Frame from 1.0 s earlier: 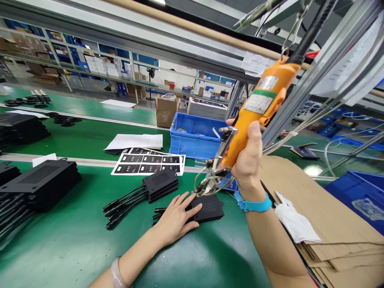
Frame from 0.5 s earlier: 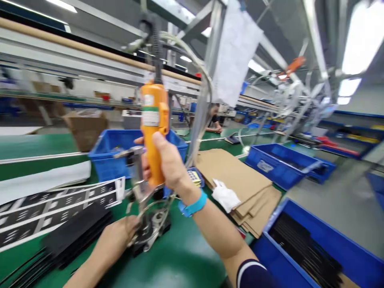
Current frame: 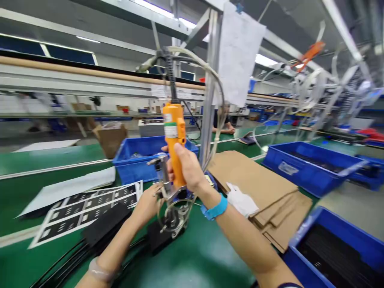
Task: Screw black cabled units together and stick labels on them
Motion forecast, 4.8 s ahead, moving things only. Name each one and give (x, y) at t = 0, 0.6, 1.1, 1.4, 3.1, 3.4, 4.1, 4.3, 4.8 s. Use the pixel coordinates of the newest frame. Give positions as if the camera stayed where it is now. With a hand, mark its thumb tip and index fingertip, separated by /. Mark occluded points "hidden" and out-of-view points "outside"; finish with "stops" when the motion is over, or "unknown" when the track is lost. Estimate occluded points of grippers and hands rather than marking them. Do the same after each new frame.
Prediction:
orange electric screwdriver: (175, 146) (149, 160) (146, 162) (140, 164) (152, 176) (160, 137) (159, 126) (158, 130) (164, 153)
black cabled unit: (163, 230) (166, 230) (166, 230) (165, 231) (164, 233) (165, 228) (150, 235) (123, 225) (105, 222)
left hand: (164, 199)/(166, 199) (157, 255)/(159, 231) (157, 255)/(160, 231) (158, 255)/(160, 231) (160, 248)/(157, 232) (158, 249)/(149, 227) (132, 245)/(133, 240) (103, 233)/(105, 225) (146, 247)/(146, 225)
right hand: (175, 143)/(163, 150) (145, 163)/(139, 162) (142, 168)/(137, 171) (136, 172)/(134, 176) (145, 191)/(140, 187) (160, 148)/(147, 149) (160, 130)/(151, 134) (156, 133)/(150, 138) (163, 153)/(154, 156)

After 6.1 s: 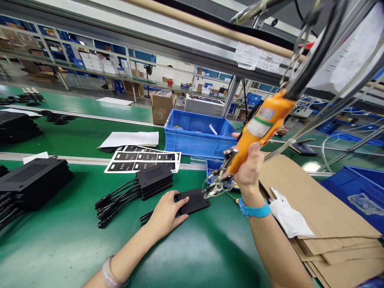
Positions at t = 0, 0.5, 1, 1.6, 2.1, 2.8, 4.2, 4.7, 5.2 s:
orange electric screwdriver: (257, 134) (240, 144) (235, 146) (246, 119) (214, 141) (210, 144) (215, 156) (264, 110) (229, 118)
black cabled unit: (154, 174) (154, 174) (154, 174) (154, 174) (154, 174) (154, 174) (154, 174) (154, 174) (164, 192)
black cabled unit: (192, 201) (191, 199) (192, 199) (202, 206) (200, 206) (197, 206) (192, 205) (154, 175) (163, 185)
black cabled unit: (156, 182) (156, 182) (156, 182) (156, 182) (156, 182) (156, 182) (156, 182) (160, 188) (164, 193)
left hand: (185, 215)/(188, 199) (183, 213)/(186, 197) (183, 213)/(186, 196) (190, 217)/(199, 202) (190, 217)/(199, 202) (190, 217)/(199, 202) (191, 215)/(193, 197) (152, 187)/(149, 165) (155, 196)/(157, 175)
right hand: (255, 142)/(234, 139) (239, 149)/(223, 146) (232, 155)/(219, 155) (247, 128)/(224, 123) (216, 146)/(202, 144) (210, 152)/(199, 152) (209, 168)/(200, 165) (257, 121)/(230, 120) (216, 162)/(215, 151)

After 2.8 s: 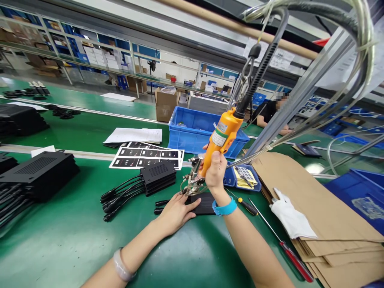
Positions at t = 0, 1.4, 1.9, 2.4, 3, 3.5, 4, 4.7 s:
orange electric screwdriver: (219, 142) (224, 155) (280, 109) (241, 116) stops
black cabled unit: (158, 172) (158, 172) (158, 172) (171, 189) (173, 201) (203, 260) (219, 256) (235, 255)
black cabled unit: (202, 204) (196, 202) (162, 170) (166, 178) (171, 188) (185, 210) (186, 219) (193, 228)
black cabled unit: (160, 180) (160, 180) (163, 184) (167, 189) (170, 204) (184, 234) (202, 217) (209, 226)
black cabled unit: (161, 185) (161, 185) hidden hidden (169, 211) (185, 247) (212, 218) (217, 227)
black cabled unit: (162, 189) (162, 189) hidden hidden (169, 218) (184, 259) (221, 219) (224, 228)
left hand: (193, 214)/(202, 200) (194, 212)/(196, 195) (157, 184)/(153, 162) (159, 192)/(161, 172) (159, 223)/(166, 183) (171, 238)/(179, 209) (183, 213)/(212, 231) (202, 224)/(203, 224)
right hand: (217, 150)/(205, 150) (216, 167)/(206, 163) (267, 120)/(238, 118) (221, 161)/(220, 150) (166, 234)/(178, 181) (191, 245)/(204, 200) (276, 274)/(239, 218) (233, 253)/(216, 229)

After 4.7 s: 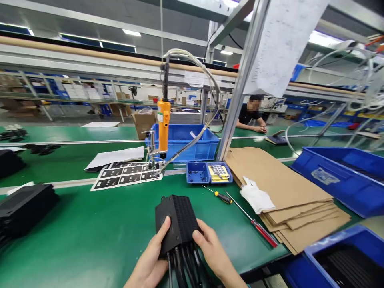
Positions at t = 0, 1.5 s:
black cabled unit: (175, 222) (133, 233)
black cabled unit: (166, 223) (111, 237)
black cabled unit: (181, 220) (163, 232)
black cabled unit: (188, 218) (184, 228)
black cabled unit: (194, 218) (205, 215)
left hand: (174, 219)/(180, 221) (146, 266)/(154, 208)
right hand: (193, 232)/(185, 220) (182, 262)/(175, 208)

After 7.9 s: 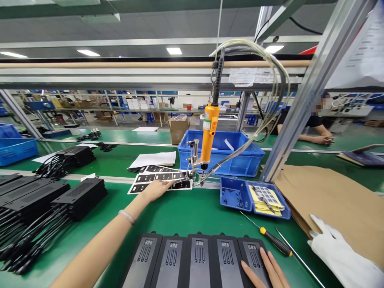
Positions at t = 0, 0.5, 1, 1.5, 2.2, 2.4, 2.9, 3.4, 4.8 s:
black cabled unit: hidden (263, 274) outside outside (266, 267) (263, 269) stops
white backing sheet with black labels: (168, 180) (153, 210) outside outside outside stops
black label sticker: hidden (174, 212) outside outside outside outside outside (268, 266) (261, 266)
black label sticker: hidden (157, 235) outside outside outside stops
left hand: (168, 186)/(173, 182) (148, 226)/(163, 224) unknown

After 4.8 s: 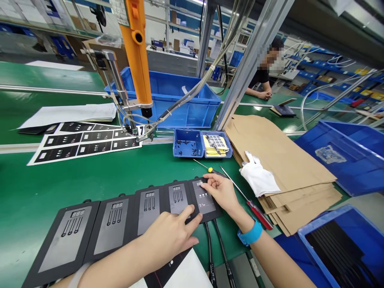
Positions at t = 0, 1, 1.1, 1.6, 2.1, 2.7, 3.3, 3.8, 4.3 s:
white backing sheet with black labels: (180, 274) (180, 274) (180, 274) (180, 274) (180, 274) (180, 274) outside (179, 281) (185, 275)
black label sticker: (168, 268) (168, 268) (168, 268) (168, 268) (168, 268) (168, 268) outside (175, 235) (180, 204)
left hand: (193, 240)/(200, 216) (192, 238)/(197, 217) (193, 238)/(198, 217) (194, 238)/(199, 217) (194, 239)/(201, 216) (193, 226)/(198, 203) (154, 277)/(173, 246) (149, 260)/(159, 249) (141, 270)/(167, 228)
right hand: (201, 184)/(202, 177) (208, 178)/(208, 179) (207, 178)/(207, 179) (206, 178)/(206, 178) (203, 179)/(204, 179) (209, 187)/(205, 178) (192, 258)/(179, 245) outside (178, 182)/(183, 184)

